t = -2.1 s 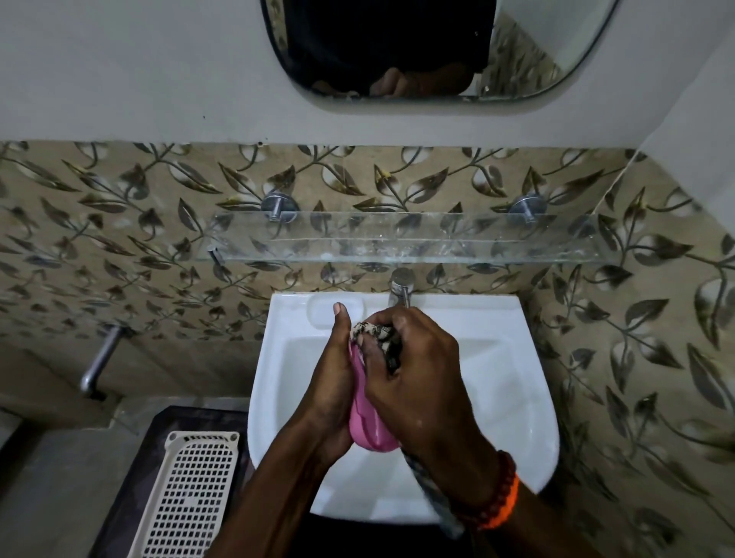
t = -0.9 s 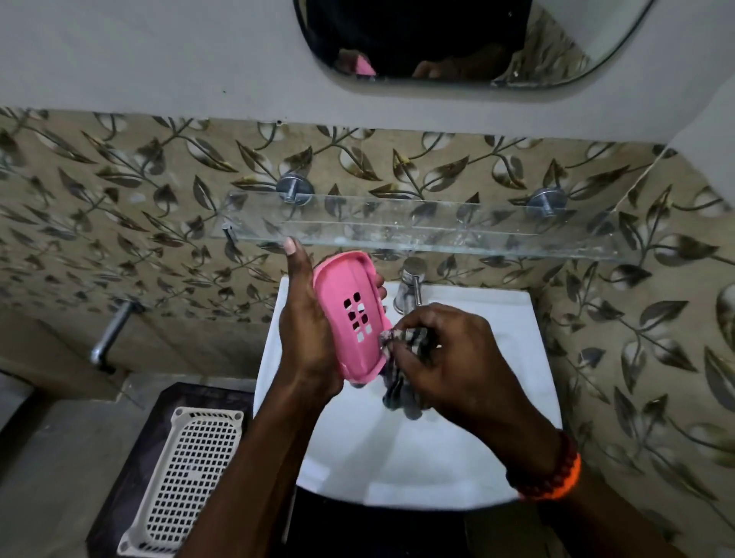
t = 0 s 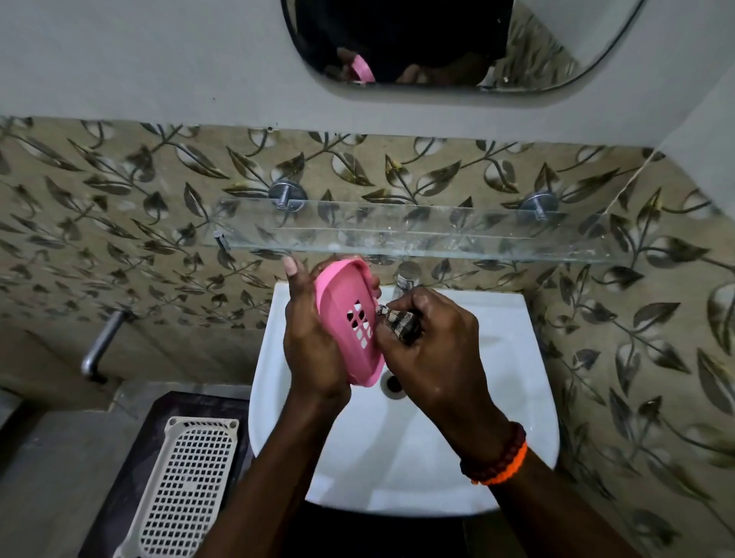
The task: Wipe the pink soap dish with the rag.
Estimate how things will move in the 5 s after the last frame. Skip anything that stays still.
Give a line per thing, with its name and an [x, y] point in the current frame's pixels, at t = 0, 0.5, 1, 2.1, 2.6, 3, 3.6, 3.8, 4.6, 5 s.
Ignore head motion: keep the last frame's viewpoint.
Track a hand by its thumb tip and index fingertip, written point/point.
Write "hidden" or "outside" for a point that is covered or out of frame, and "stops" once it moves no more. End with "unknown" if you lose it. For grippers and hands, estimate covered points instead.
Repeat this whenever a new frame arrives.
pink soap dish: [350, 321] [359, 334] [375, 352] [367, 340] [365, 381] [369, 407] [382, 378] [389, 397] [368, 352] [389, 369]
striped rag: [400, 324] [399, 356] [411, 311] [385, 382] [386, 340] [395, 390] [403, 346] [395, 336] [406, 390] [414, 335]
left hand: [288, 255]/[360, 271] [316, 256]/[373, 296] [329, 269]/[393, 303] [339, 280]/[398, 306] [354, 296]/[404, 315] [337, 301]/[402, 330] [337, 290]/[397, 334] [349, 293]/[408, 317] [337, 282]/[383, 301] [367, 290]/[399, 326]
right hand: [384, 321]/[394, 321] [385, 327]/[393, 327] [390, 304]/[398, 301] [401, 380]/[377, 353] [385, 321]/[374, 299] [380, 353]/[359, 336] [394, 320]/[401, 310] [399, 327]/[384, 317] [391, 362]/[396, 335] [405, 313]/[411, 288]

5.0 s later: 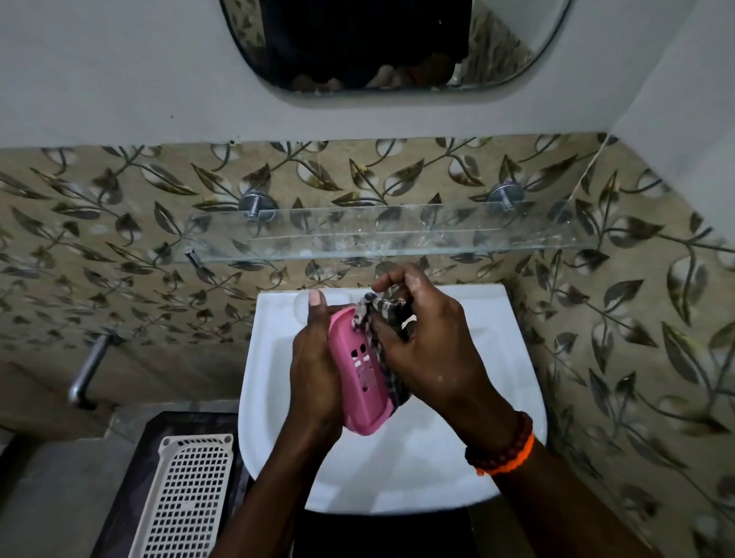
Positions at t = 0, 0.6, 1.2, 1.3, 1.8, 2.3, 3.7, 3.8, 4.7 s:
pink soap dish: [359, 369] [337, 341] [349, 327] [354, 332] [367, 391] [361, 357] [336, 331] [336, 333] [344, 336]
striped rag: [385, 334] [372, 454] [413, 400] [413, 395] [429, 374] [401, 392] [346, 369] [348, 366] [337, 414]
left hand: [329, 293]/[370, 326] [262, 297]/[334, 288] [268, 302]/[329, 298] [283, 296]/[337, 298] [402, 334]/[412, 348] [344, 296]/[379, 308] [346, 301]/[388, 292] [350, 300]/[403, 289] [321, 293]/[356, 280]
right hand: [375, 313]/[378, 288] [358, 405]/[343, 405] [395, 346]/[402, 341] [404, 345]/[407, 331] [393, 328]/[383, 307] [376, 366]/[404, 327] [338, 385]/[342, 320] [366, 360]/[360, 305] [350, 402]/[322, 380]

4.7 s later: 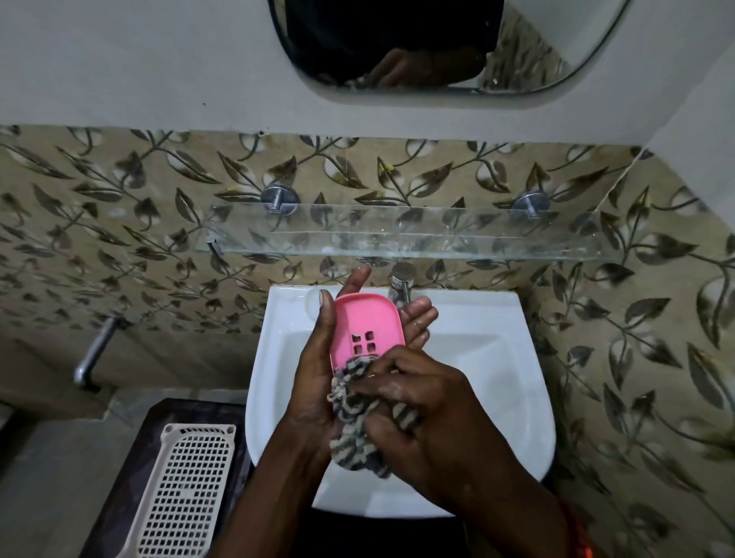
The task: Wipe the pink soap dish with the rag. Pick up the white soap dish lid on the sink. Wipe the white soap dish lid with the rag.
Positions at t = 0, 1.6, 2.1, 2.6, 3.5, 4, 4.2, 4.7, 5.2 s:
pink soap dish: [366, 337] hidden hidden [260, 397] [283, 386] [325, 376] [317, 380] [329, 421] [315, 424]
striped rag: [362, 416] [361, 357] [356, 390] [431, 387] [494, 346] [385, 410] [366, 445] [409, 368] [337, 395]
white soap dish lid with floral print: [325, 303] [325, 303] [325, 325] [394, 328] [449, 286] [380, 311] [342, 328] [345, 362] [339, 363]
right hand: [376, 405]/[348, 381] [359, 303]/[369, 315] [355, 334]/[360, 351] [441, 336]/[448, 352] [514, 287]/[521, 305] [395, 349]/[385, 372] [359, 365]/[353, 398] [408, 301]/[408, 318] [337, 397]/[322, 376]

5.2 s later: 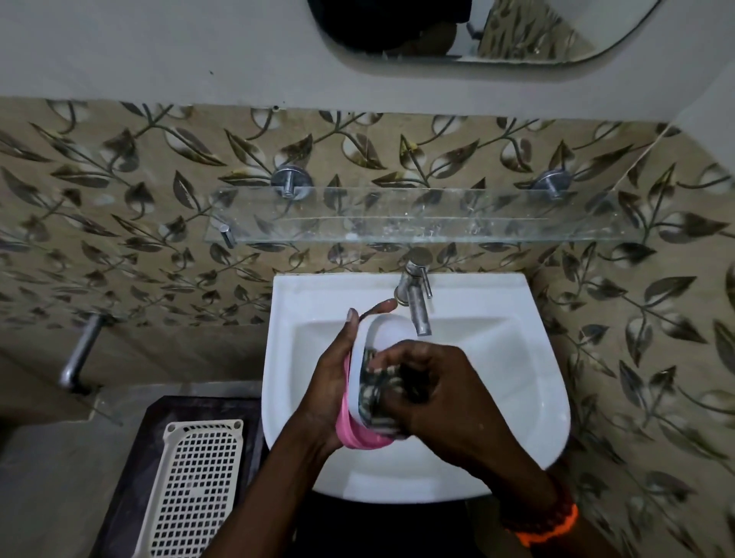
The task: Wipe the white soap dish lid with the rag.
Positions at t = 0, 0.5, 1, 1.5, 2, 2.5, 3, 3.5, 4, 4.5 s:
pink soap dish: [354, 420] [362, 408] [365, 413] [360, 404] [368, 416] [375, 413] [361, 384] [389, 418] [380, 408] [380, 426]
striped rag: [385, 391] [407, 390] [407, 399] [428, 382] [452, 396] [426, 316] [423, 413] [574, 334] [427, 407] [563, 366]
white soap dish lid with floral print: [379, 357] [384, 372] [387, 373] [382, 367] [402, 362] [402, 368] [403, 342] [455, 417] [428, 355] [430, 405]
left hand: [369, 314]/[407, 318] [391, 330]/[405, 312] [399, 326]/[407, 309] [389, 329]/[391, 311] [385, 326]/[418, 335] [404, 349]/[407, 323] [403, 336]/[385, 319] [456, 442]/[438, 413] [437, 361]/[429, 351] [453, 425]/[430, 402]
right hand: [383, 393]/[369, 373] [400, 355]/[392, 351] [410, 339]/[411, 331] [447, 347]/[430, 340] [441, 362]/[438, 335] [426, 326]/[412, 280] [442, 340]/[425, 329] [438, 340]/[457, 370] [464, 333]/[420, 334] [429, 347]/[449, 373]

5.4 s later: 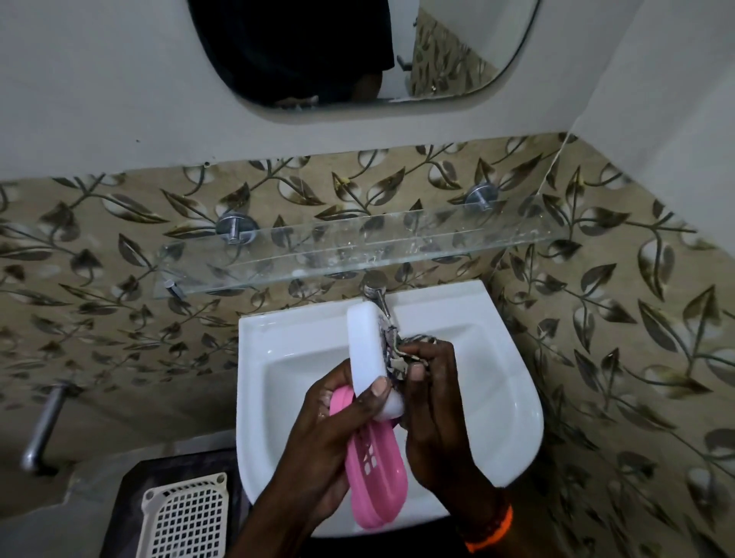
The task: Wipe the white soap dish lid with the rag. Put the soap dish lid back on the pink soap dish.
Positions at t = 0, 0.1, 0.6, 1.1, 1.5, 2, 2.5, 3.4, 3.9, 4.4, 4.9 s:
pink soap dish: [370, 460] [365, 463] [345, 436] [334, 396] [331, 401] [324, 426] [256, 517] [268, 466] [349, 429] [357, 426] [361, 424]
striped rag: [402, 354] [416, 419] [433, 427] [413, 403] [406, 406] [394, 411] [330, 366] [305, 311] [333, 313] stops
white soap dish lid with floral print: [372, 357] [385, 352] [389, 356] [372, 404] [363, 404] [352, 412] [274, 470] [286, 423] [370, 400] [380, 396] [380, 388]
left hand: [396, 379]/[399, 364] [393, 389]/[398, 370] [407, 391]/[395, 394] [293, 302]/[348, 315] [293, 310]/[346, 323] [326, 332]/[349, 354] [225, 410]/[247, 407] [241, 364]/[258, 365] [319, 336]/[359, 355] [315, 344]/[362, 349] [312, 338]/[365, 340]
right hand: [416, 358]/[399, 352] [418, 351]/[406, 382] [393, 348]/[387, 375] [359, 420]/[387, 390] [348, 423]/[382, 392] [331, 424]/[372, 401] [339, 318]/[335, 331] [298, 315]/[297, 319] [360, 414]/[373, 363] [386, 419]/[391, 364] [394, 420]/[395, 368]

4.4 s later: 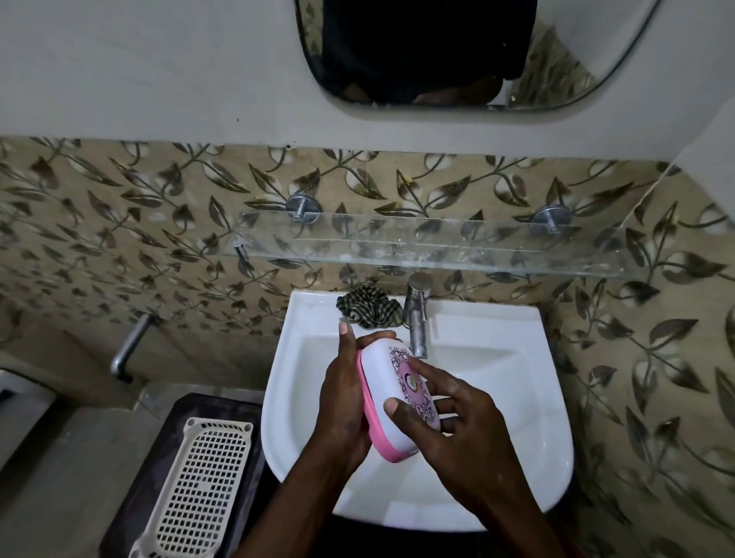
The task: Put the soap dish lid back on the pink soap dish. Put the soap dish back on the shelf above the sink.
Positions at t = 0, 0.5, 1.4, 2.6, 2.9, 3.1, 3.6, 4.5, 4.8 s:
pink soap dish: [371, 416] [376, 416] [379, 395] [415, 248] [415, 250] [417, 244] stops
striped rag: [370, 306] [370, 306] [370, 306] [370, 306] [370, 306] [370, 306] [365, 300] [361, 322] [359, 326]
white soap dish lid with floral print: [399, 394] [401, 387] [403, 373] [421, 222] stops
left hand: [343, 325]/[387, 342] [342, 318]/[392, 334] [362, 311]/[389, 308] [413, 247]/[390, 202] [411, 247]/[385, 203] [401, 243]/[370, 207] [342, 319]/[343, 306] [354, 326]/[348, 314] [351, 331]/[352, 324]
right hand: [388, 408]/[407, 360] [396, 412]/[409, 365] [378, 431]/[398, 355] [439, 249]/[437, 205] [442, 251]/[438, 202] [448, 244]/[461, 191] [379, 341]/[371, 311] [357, 351]/[366, 341] [358, 347]/[377, 319]

